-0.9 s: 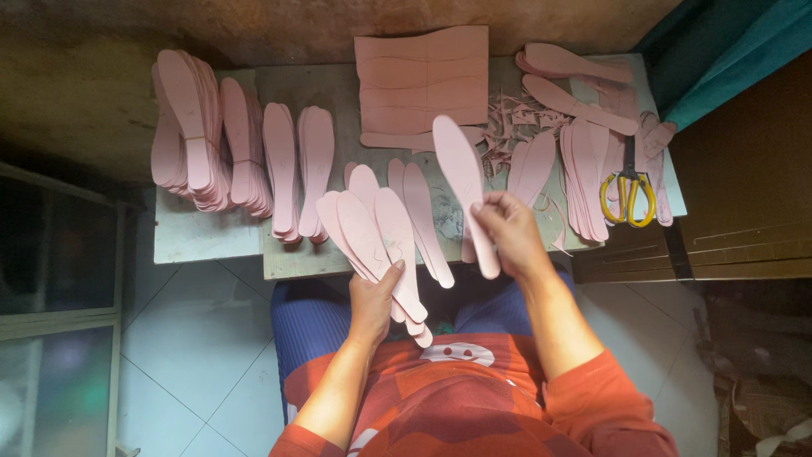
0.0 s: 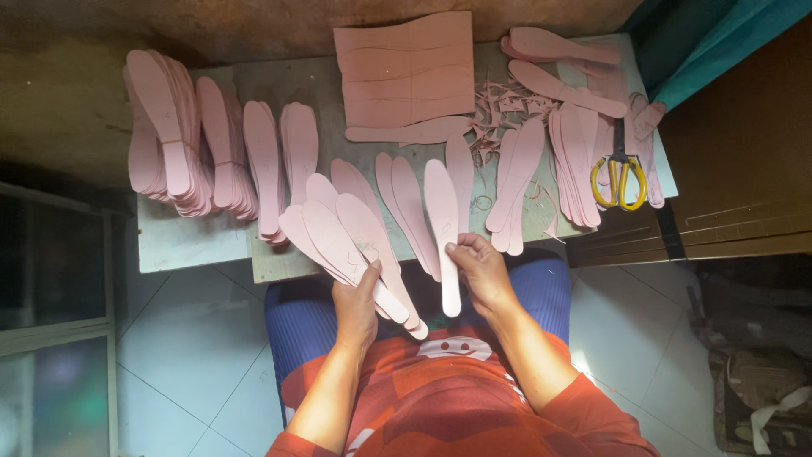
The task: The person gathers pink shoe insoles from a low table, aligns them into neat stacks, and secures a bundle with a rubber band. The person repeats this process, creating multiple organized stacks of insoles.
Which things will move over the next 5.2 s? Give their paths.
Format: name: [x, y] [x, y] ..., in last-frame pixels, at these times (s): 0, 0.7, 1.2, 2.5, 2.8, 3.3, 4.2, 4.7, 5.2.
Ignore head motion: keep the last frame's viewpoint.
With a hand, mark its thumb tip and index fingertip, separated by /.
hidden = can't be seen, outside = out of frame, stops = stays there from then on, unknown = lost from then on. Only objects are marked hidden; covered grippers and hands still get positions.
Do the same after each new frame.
fanned bunch of pink insoles: [349, 248] [343, 255] [366, 246] [402, 254] [414, 257] [414, 262] [423, 259] [436, 273] [452, 263]
single pink insole: [445, 235] [501, 205] [523, 169] stops
single pink insole: hidden hidden [409, 252] [471, 187] stops
single pink insole: hidden hidden hidden hidden hidden hidden [399, 267] [394, 262] [370, 229]
single pink insole: hidden hidden hidden hidden hidden hidden [396, 203] [375, 218] [389, 229]
left hand: [377, 264]/[369, 253] [366, 271]/[360, 255] [373, 263]/[388, 254] [416, 279]/[411, 264] [416, 275]/[424, 265] [419, 280]/[415, 265] [416, 261]/[418, 255] [399, 259]/[404, 250] [383, 258]/[389, 240]
right hand: [447, 246]/[448, 241] [505, 213]/[507, 207] [415, 259]/[414, 249] [460, 207]/[472, 177] [445, 239]/[440, 232] [431, 245]/[425, 243] [434, 252]/[431, 241] [429, 270]/[427, 253] [437, 256]/[436, 247]

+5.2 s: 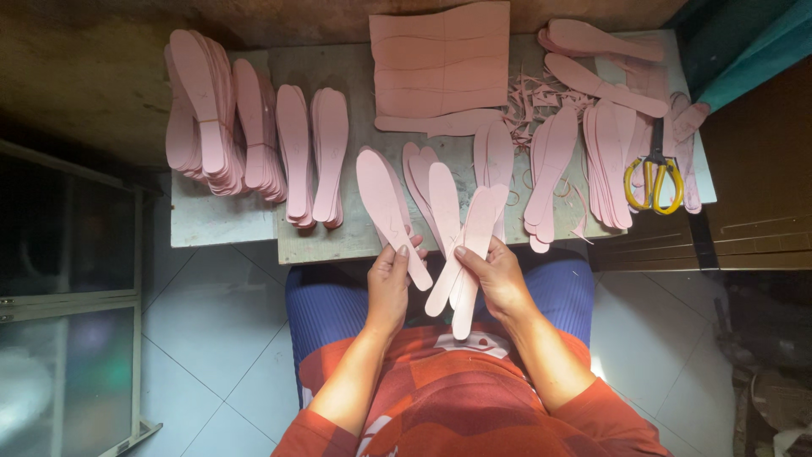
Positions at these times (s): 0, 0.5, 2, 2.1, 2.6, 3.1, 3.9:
fanned bunch of pink insoles: [472, 258] [468, 256] [679, 148] [674, 146] [671, 155] stops
single pink insole: [410, 219] [423, 230] [420, 247] [421, 247] [424, 243] [408, 236] [412, 239]
left hand: [402, 248]/[409, 231] [430, 260]/[428, 246] [413, 254]/[430, 267] [415, 257]/[430, 268] [421, 254]/[433, 257] [408, 254]/[416, 250] [413, 255]/[419, 251]
right hand: [457, 250]/[457, 241] [453, 254]/[452, 240] [637, 173]/[674, 165] [629, 174]/[664, 168] [581, 191]/[615, 172] [587, 190]/[611, 172] [554, 190]/[599, 174]

